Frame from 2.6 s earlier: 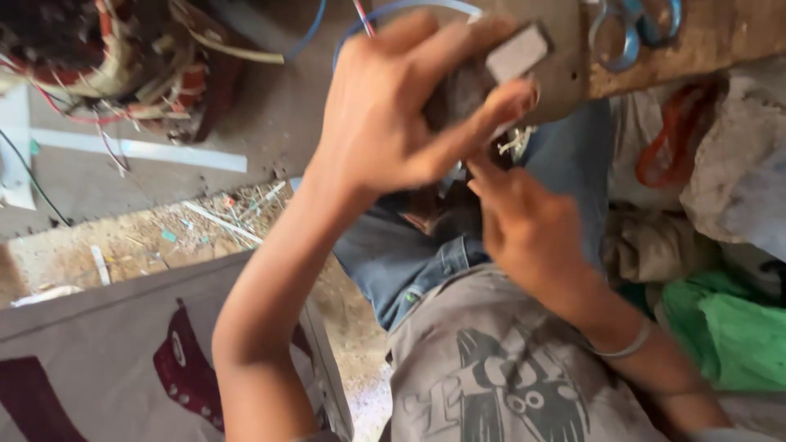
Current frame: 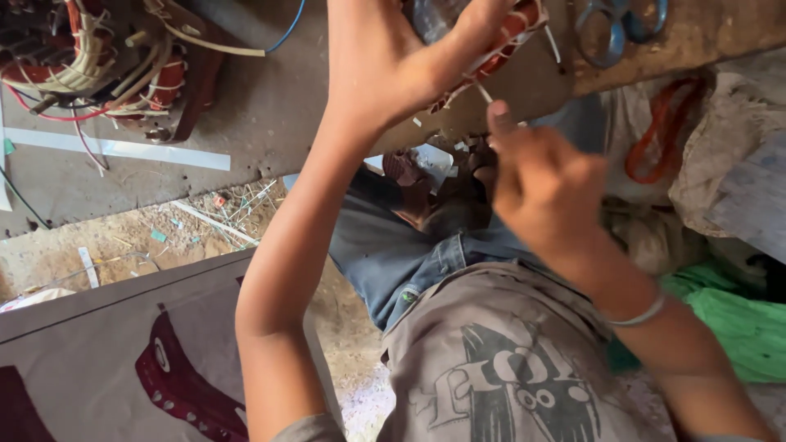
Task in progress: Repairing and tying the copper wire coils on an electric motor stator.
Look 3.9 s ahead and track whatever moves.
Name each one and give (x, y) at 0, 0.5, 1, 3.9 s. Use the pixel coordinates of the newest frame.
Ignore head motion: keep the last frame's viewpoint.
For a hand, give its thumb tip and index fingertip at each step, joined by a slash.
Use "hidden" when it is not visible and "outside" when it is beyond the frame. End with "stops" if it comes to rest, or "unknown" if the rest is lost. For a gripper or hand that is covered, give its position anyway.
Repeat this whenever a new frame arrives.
small grey motor stator with copper coils and white label: hidden (452, 22) (451, 20) (411, 30)
red-handled screwdriver: (494, 106) (484, 94) (476, 101) (517, 115)
right hand: (511, 142)/(493, 101) (494, 126)/(483, 88) (495, 129)/(474, 89) (520, 146)/(507, 122)

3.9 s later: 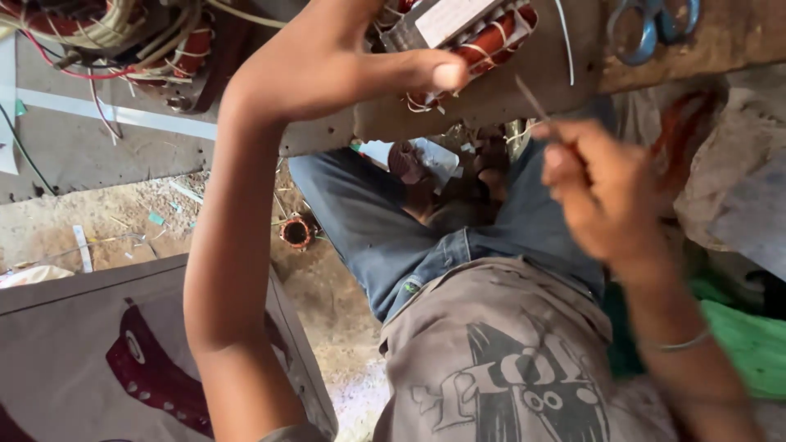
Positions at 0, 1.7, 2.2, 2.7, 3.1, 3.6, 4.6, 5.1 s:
small grey motor stator with copper coils and white label: (452, 22) (486, 19) (489, 25) (489, 26) (486, 28) (466, 20) stops
red-handled screwdriver: (543, 118) (499, 102) (519, 116) (520, 106) (515, 124) (501, 107) (499, 131) (496, 130)
left hand: (449, 85)/outside (507, 57)/(484, 6) (508, 62)/(487, 15) (522, 55)/(484, 32) (508, 66)/(494, 17) (498, 46)/(478, 28) (488, 47)/(470, 29) (491, 56)/(475, 16)
right hand: (544, 149)/(532, 125) (529, 123)/(495, 85) (536, 117)/(500, 92) (548, 127)/(519, 98) (508, 149)/(490, 100) (507, 135)/(503, 101) (514, 144)/(487, 105) (502, 142)/(477, 102)

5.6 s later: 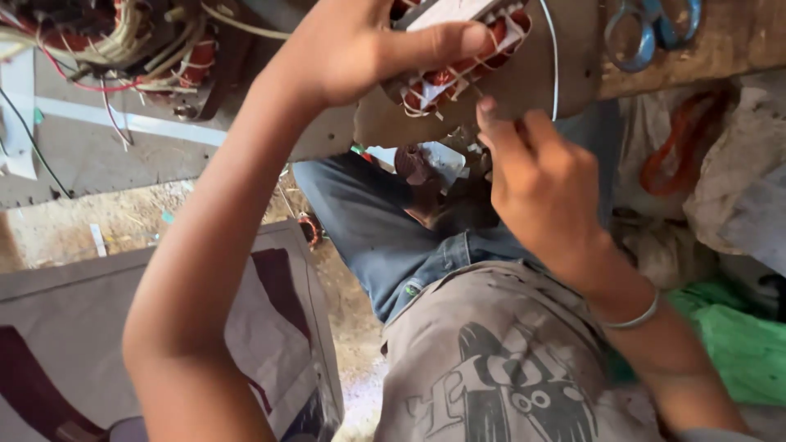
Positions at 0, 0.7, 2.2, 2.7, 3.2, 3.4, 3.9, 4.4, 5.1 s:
red-handled screwdriver: (486, 101) (537, 179) (517, 123) (480, 145) (472, 137) (474, 131) (474, 133) (496, 127) (488, 144)
right hand: (494, 143)/(478, 114) (528, 186)/(536, 175) (505, 130)/(497, 119) (486, 152)/(464, 114) (477, 144)/(463, 106) (474, 148)/(461, 103) (472, 150)/(462, 100) (492, 159)/(486, 122) (495, 177)/(489, 150)

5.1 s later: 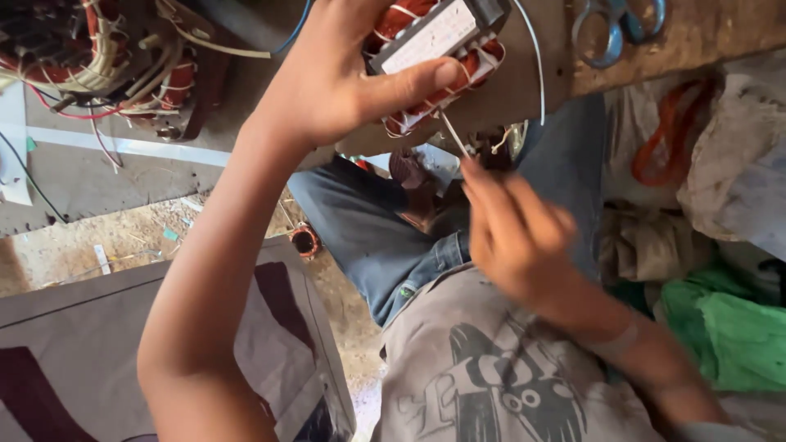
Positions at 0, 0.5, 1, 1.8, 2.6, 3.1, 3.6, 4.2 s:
small grey motor stator with copper coils and white label: (426, 43) (417, 54) (410, 46) (394, 63) (395, 55) (450, 77) (420, 68) (384, 59)
red-handled screwdriver: (464, 152) (467, 134) (460, 127) (449, 133) (455, 140) (456, 171) (462, 158) (458, 157)
left hand: (443, 82)/(418, 11) (368, 24)/(373, 26) (375, 41)/(359, 48) (352, 47)/(343, 54) (435, 37)/(427, 41) (506, 45)/(472, 60) unknown
right hand: (474, 185)/(465, 159) (470, 141)/(458, 116) (469, 131)/(449, 103) (462, 153)/(453, 133) (439, 150)/(427, 123) (450, 174)/(436, 144) (459, 172)/(453, 141) (460, 164)/(446, 145)

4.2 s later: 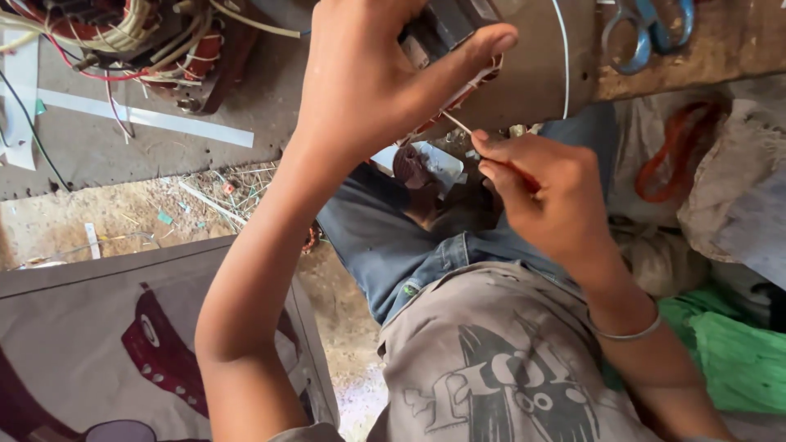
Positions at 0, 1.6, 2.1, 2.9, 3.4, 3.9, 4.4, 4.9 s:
small grey motor stator with copper coils and white label: (440, 39) hidden (406, 52) (423, 50) (425, 41) (427, 32) (429, 24) (427, 25)
red-handled screwdriver: (491, 150) (442, 126) (457, 141) (463, 150) (458, 155) (446, 189) (467, 158) (469, 135)
right hand: (493, 157)/(482, 137) (452, 164)/(439, 115) (441, 153)/(428, 105) (451, 163)/(434, 116) (469, 177)/(463, 138) (445, 145)/(422, 112) (449, 166)/(436, 106) (472, 144)/(455, 95)

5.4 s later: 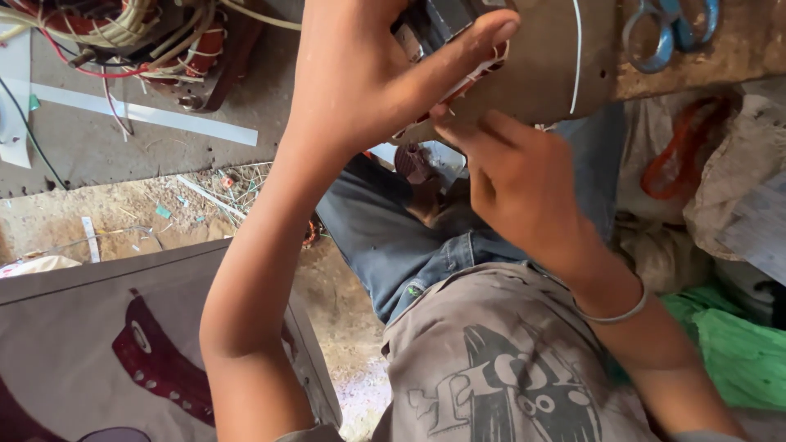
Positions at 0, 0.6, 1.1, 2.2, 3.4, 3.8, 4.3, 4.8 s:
small grey motor stator with copper coils and white label: (442, 27) (460, 25) (451, 19) (418, 25) (407, 44) (412, 50) (419, 50) (411, 41)
red-handled screwdriver: (457, 120) (467, 121) (468, 120) (468, 145) (488, 101) (491, 103) (501, 116) (498, 107)
left hand: (505, 30)/(475, 6) (503, 43)/(470, 13) (490, 45)/(461, 16) (470, 28)/(436, 0) (425, 102)/outside (429, 119)/(389, 7) (430, 118)/(389, 8) (414, 113)/(383, 14)
right hand: (471, 141)/(435, 109) (470, 161)/(445, 115) (476, 163)/(443, 115) (472, 157)/(443, 107) (504, 128)/(490, 93) (508, 139)/(490, 100) (511, 150)/(482, 102) (486, 117)/(463, 73)

